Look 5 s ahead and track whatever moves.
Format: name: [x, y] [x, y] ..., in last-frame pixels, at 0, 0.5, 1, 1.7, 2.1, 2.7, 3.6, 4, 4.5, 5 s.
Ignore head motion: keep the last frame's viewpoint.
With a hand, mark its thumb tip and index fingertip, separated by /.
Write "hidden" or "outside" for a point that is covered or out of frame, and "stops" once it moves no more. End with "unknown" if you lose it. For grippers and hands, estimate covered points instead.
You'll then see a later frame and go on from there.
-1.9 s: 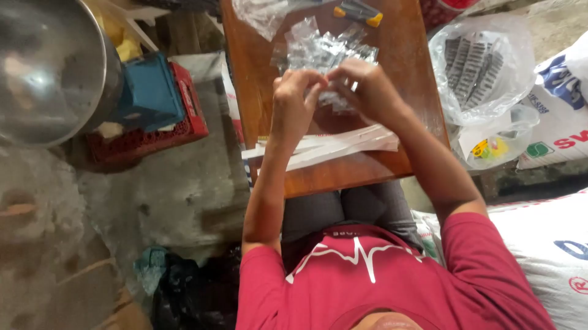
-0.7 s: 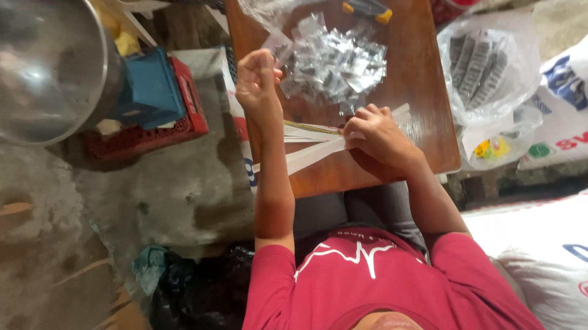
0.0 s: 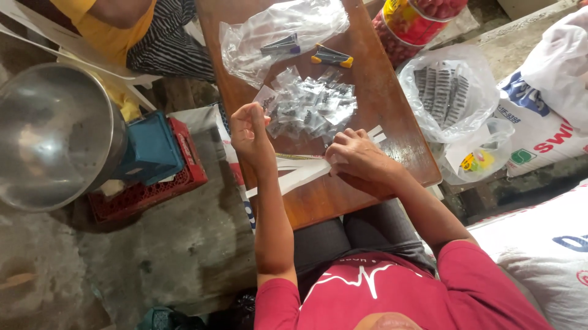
white paper strip: hidden hidden [286, 104] [292, 159] [302, 98] [273, 67] [276, 109] [270, 114] [285, 117] [292, 112]
white paper strip: hidden hidden [283, 113] [291, 166] hidden hidden hidden hidden hidden hidden
small clear sachet of dark bits: [266, 99] [272, 102] [277, 121] [237, 132] [247, 131] [296, 114] [294, 141] [310, 152] [310, 140] [308, 137]
left hand: [258, 108]/[255, 106] [262, 109]/[260, 107] [264, 127]/[262, 129] [224, 148]/[220, 147] [230, 142]/[227, 138] [303, 114]/[303, 116] [285, 114]/[288, 112] [273, 113]/[277, 117] [282, 116]/[288, 112] [302, 124]/[295, 107]
right hand: [328, 167]/[330, 158] [328, 158]/[332, 157] [335, 116]/[331, 107] [324, 153]/[326, 155] [340, 114]/[333, 118] [311, 109]/[314, 113] [299, 134]/[302, 136] [313, 145]/[315, 143] [307, 131]/[313, 131] [306, 129]/[309, 131]

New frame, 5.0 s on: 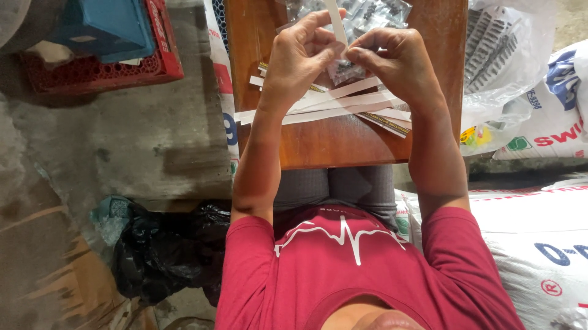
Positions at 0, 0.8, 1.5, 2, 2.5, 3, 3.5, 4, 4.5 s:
yellow and black stapler: hidden hidden hidden outside outside [375, 54] [367, 42] [372, 57] [367, 63]
white paper strip: [336, 18] [341, 26] [342, 26] outside [324, 8] [337, 19] [341, 21] [343, 27] [347, 24]
small clear sachet of dark bits: [345, 66] [348, 70] [346, 70] [345, 57] [336, 64] [340, 68] [345, 72] [342, 73] [337, 78]
left hand: [346, 45]/[344, 12] [345, 53]/[346, 17] [341, 56]/[349, 21] [334, 39]/[328, 3] [329, 47]/[323, 12] [336, 51]/[335, 21] [341, 57]/[345, 33] [340, 57]/[342, 30] [346, 54]/[344, 29]
right hand: [345, 54]/[348, 56] [366, 45]/[356, 52] [351, 56]/[353, 60] outside [385, 23]/[378, 5] [367, 70]/[363, 43] [350, 64]/[360, 38] [359, 77]/[358, 47] [356, 79]/[359, 56]

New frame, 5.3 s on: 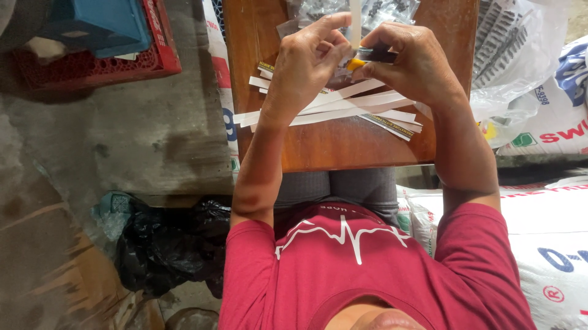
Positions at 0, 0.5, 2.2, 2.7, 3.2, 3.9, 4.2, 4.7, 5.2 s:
yellow and black stapler: [370, 58] [383, 54] hidden [462, 1] stops
white paper strip: [356, 18] [366, 12] [313, 0] outside outside outside outside outside outside
small clear sachet of dark bits: [342, 75] [353, 72] [329, 38] [334, 38] [338, 39] [355, 46] [361, 51] [355, 81] [371, 98]
small clear sachet of dark bits: hidden hidden hidden hidden hidden hidden [429, 55] [403, 62] [399, 77]
left hand: [348, 46]/[351, 21] [364, 68]/[360, 33] [328, 20]/[324, 2] [330, 16]/[328, 2] [338, 20]/[339, 6] [354, 31]/[354, 21] [365, 41]/[364, 23] [373, 49]/[375, 48] [393, 73]/[391, 68]
right hand: [355, 73]/[367, 56] [362, 66]/[373, 54] [403, 9]/[406, 12] [386, 47]/[390, 25] [414, 33]/[402, 13] [417, 60]/[426, 35] [425, 58]/[433, 48] [413, 63]/[413, 59] [406, 69]/[402, 78]

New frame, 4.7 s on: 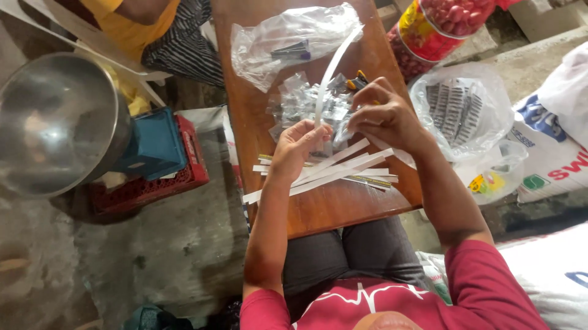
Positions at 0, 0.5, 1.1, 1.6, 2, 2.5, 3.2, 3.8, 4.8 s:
white paper strip: [333, 66] [344, 71] [319, 79] [330, 96] [330, 87] [313, 106] [324, 118] [327, 118] [330, 116]
small clear sachet of dark bits: [319, 149] [329, 156] [335, 140] [334, 138] [337, 135] [320, 139] [327, 145] [331, 146] [338, 140]
left hand: [323, 128]/[325, 127] [337, 138]/[337, 136] [333, 128]/[334, 125] [332, 131]/[332, 127] [332, 131]/[331, 126] [319, 125]/[321, 122] [319, 127]/[330, 125] [319, 123]/[334, 122] [331, 136]/[332, 129]
right hand: [351, 131]/[348, 128] [345, 134]/[343, 140] [339, 119]/[336, 116] [335, 124]/[338, 124] [334, 124]/[338, 120] [342, 115]/[344, 115] [328, 138]/[336, 132] [328, 139]/[337, 136] [338, 131]/[340, 130]

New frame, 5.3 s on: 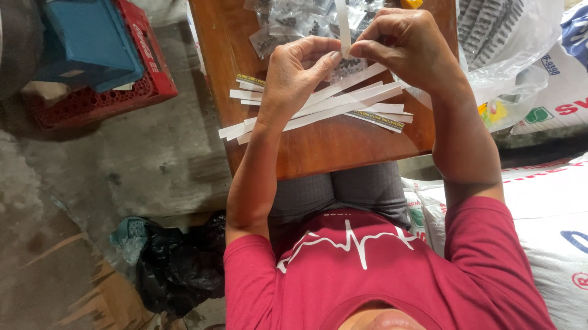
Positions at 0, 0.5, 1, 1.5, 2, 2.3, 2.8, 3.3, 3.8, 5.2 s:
yellow and black stapler: [411, 3] [411, 3] outside outside [371, 43] [365, 55] [358, 59] [354, 56] [351, 50] outside
white paper strip: [343, 20] [339, 21] outside outside [329, 4] [337, 4] [342, 3] [342, 4] [340, 3] outside
small clear sachet of dark bits: [349, 65] [347, 66] [345, 63] [340, 60] [340, 65] [337, 66] [333, 72] [330, 71] [334, 68] [288, 26]
left hand: [341, 56]/[344, 48] [340, 54]/[343, 54] [333, 44]/[337, 47] [327, 45]/[332, 48] [331, 51]/[333, 47] [335, 52]/[338, 46] [336, 56]/[339, 48] [335, 52]/[329, 50] [331, 44]/[336, 40] [272, 21]/outside
right hand: [348, 51]/[356, 52] [349, 51]/[356, 51] outside outside [359, 62]/[352, 25] [349, 72]/[348, 40] [341, 76]/[355, 52] [341, 75]/[353, 48] [336, 61]/[351, 45] outside

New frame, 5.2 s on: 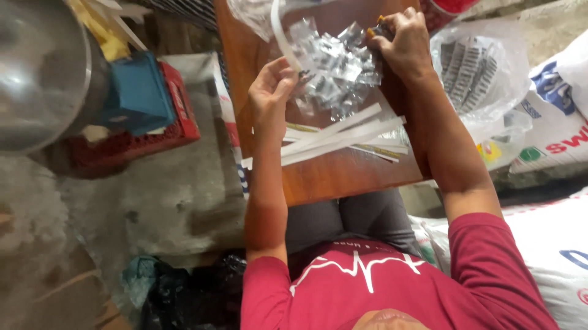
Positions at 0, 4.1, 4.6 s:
white paper strip: [279, 32] [238, 15] [253, 20]
small clear sachet of dark bits: [303, 79] [294, 67] [301, 70]
left hand: [292, 76]/[289, 62] [282, 72]/[274, 59] [288, 75]/[281, 61]

